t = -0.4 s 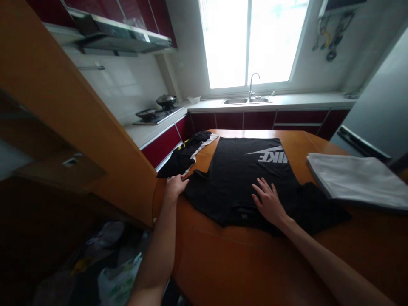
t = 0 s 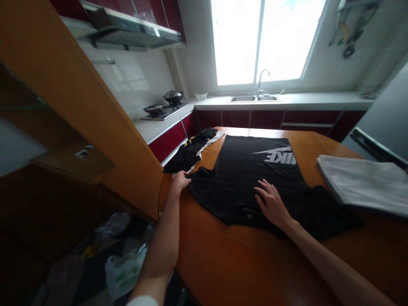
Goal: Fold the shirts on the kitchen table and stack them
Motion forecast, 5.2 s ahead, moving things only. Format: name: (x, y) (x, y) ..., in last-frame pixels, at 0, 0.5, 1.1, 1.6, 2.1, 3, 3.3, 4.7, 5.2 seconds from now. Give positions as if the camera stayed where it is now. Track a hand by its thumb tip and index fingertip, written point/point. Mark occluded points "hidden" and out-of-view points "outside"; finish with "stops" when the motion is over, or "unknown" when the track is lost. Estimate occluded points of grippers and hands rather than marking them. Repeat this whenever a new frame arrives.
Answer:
left hand: (190, 180)/(189, 175) (224, 183)/(228, 167) (222, 178)/(227, 172) (220, 177)/(223, 170) (210, 200)/(210, 194) (198, 191)/(202, 185) (222, 180)/(224, 172) (228, 177)/(228, 169) (227, 173)/(229, 166)
right hand: (258, 195)/(254, 189) (236, 176)/(229, 175) (231, 187)/(228, 182) (231, 193)/(225, 189) (227, 195)/(225, 192) (231, 193)/(227, 185) (231, 196)/(228, 187) (230, 195)/(227, 186) (230, 192)/(228, 184)

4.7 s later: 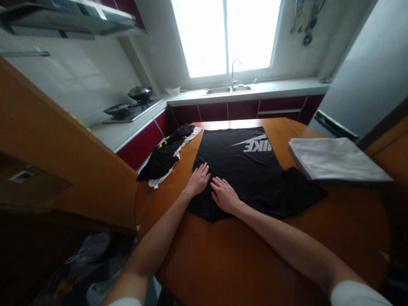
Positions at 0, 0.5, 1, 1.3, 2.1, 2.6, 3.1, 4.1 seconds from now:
left hand: (209, 174)/(209, 167) (207, 171)/(209, 163) (219, 182)/(222, 173) (223, 184)/(225, 176) (224, 186)/(226, 178) unknown
right hand: (212, 192)/(209, 184) (212, 190)/(209, 182) (292, 173)/(288, 174) (313, 182)/(317, 186) (304, 180)/(304, 177) (292, 172)/(288, 165) (266, 183)/(259, 178) (270, 161)/(266, 161)

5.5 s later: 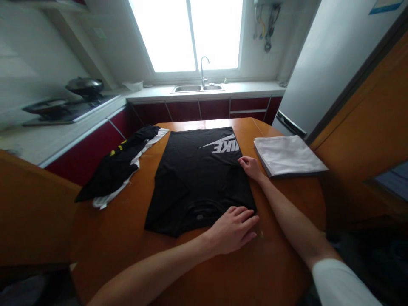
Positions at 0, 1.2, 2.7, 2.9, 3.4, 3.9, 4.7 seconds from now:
left hand: (257, 236)/(260, 220) (255, 235)/(258, 224) (253, 226)/(253, 207) (249, 218)/(251, 204) (256, 232)/(258, 210) (240, 215)/(245, 199) (171, 200)/(175, 187)

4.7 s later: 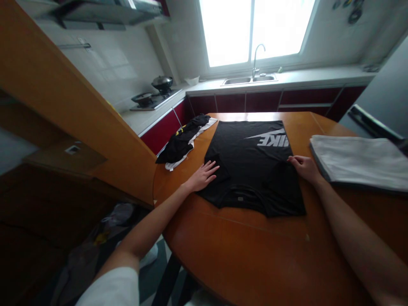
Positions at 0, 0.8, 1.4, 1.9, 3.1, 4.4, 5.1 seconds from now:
left hand: (216, 176)/(220, 167) (221, 165)/(220, 156) (220, 167)/(220, 158) (220, 167)/(220, 158) (215, 159)/(214, 153) (222, 169)/(226, 162) (225, 173)/(228, 165)
right hand: (289, 158)/(288, 162) (289, 157)/(288, 162) (284, 161)/(285, 151) (264, 168)/(275, 159) (278, 162)/(282, 154) (269, 174)/(271, 164) (270, 170)/(278, 160)

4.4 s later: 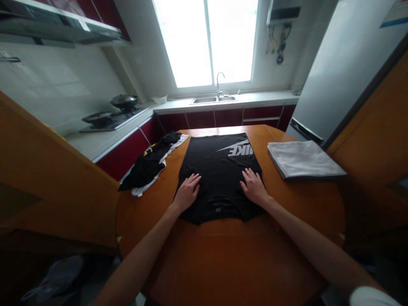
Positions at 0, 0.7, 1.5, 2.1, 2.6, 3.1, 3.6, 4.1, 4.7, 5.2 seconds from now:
left hand: (198, 186)/(202, 177) (201, 189)/(204, 181) (201, 189)/(204, 181) (202, 187)/(206, 180) (194, 182)/(197, 175) (194, 189)/(194, 179) (184, 205)/(189, 196) (171, 217)/(181, 215) (169, 218)/(179, 216) (171, 219)/(178, 218)
right hand: (242, 182)/(243, 172) (242, 179)/(247, 168) (246, 176)/(255, 167) (252, 171)/(250, 164) (246, 176)/(247, 167) (244, 182)/(244, 174) (259, 187)/(256, 185) (267, 212)/(257, 207) (271, 210)/(267, 212) (272, 210)/(269, 213)

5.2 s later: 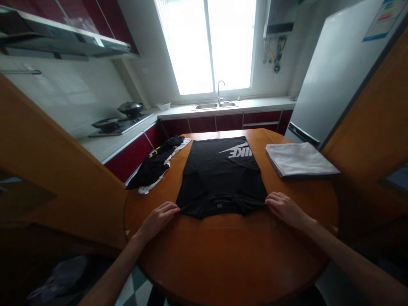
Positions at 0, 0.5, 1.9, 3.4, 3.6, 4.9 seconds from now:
black Nike T-shirt: (220, 172) (222, 187) (222, 177) (222, 171) stops
left hand: (175, 213)/(182, 212) (169, 237)/(176, 241) (181, 185)/(181, 184) (205, 181)/(204, 173) (204, 182)/(203, 173) (217, 188)/(216, 177)
right hand: (269, 205)/(266, 208) (282, 223)/(281, 229) (256, 171)/(254, 172) (241, 175)/(245, 167) (241, 175)/(246, 168) (233, 181)/(236, 171)

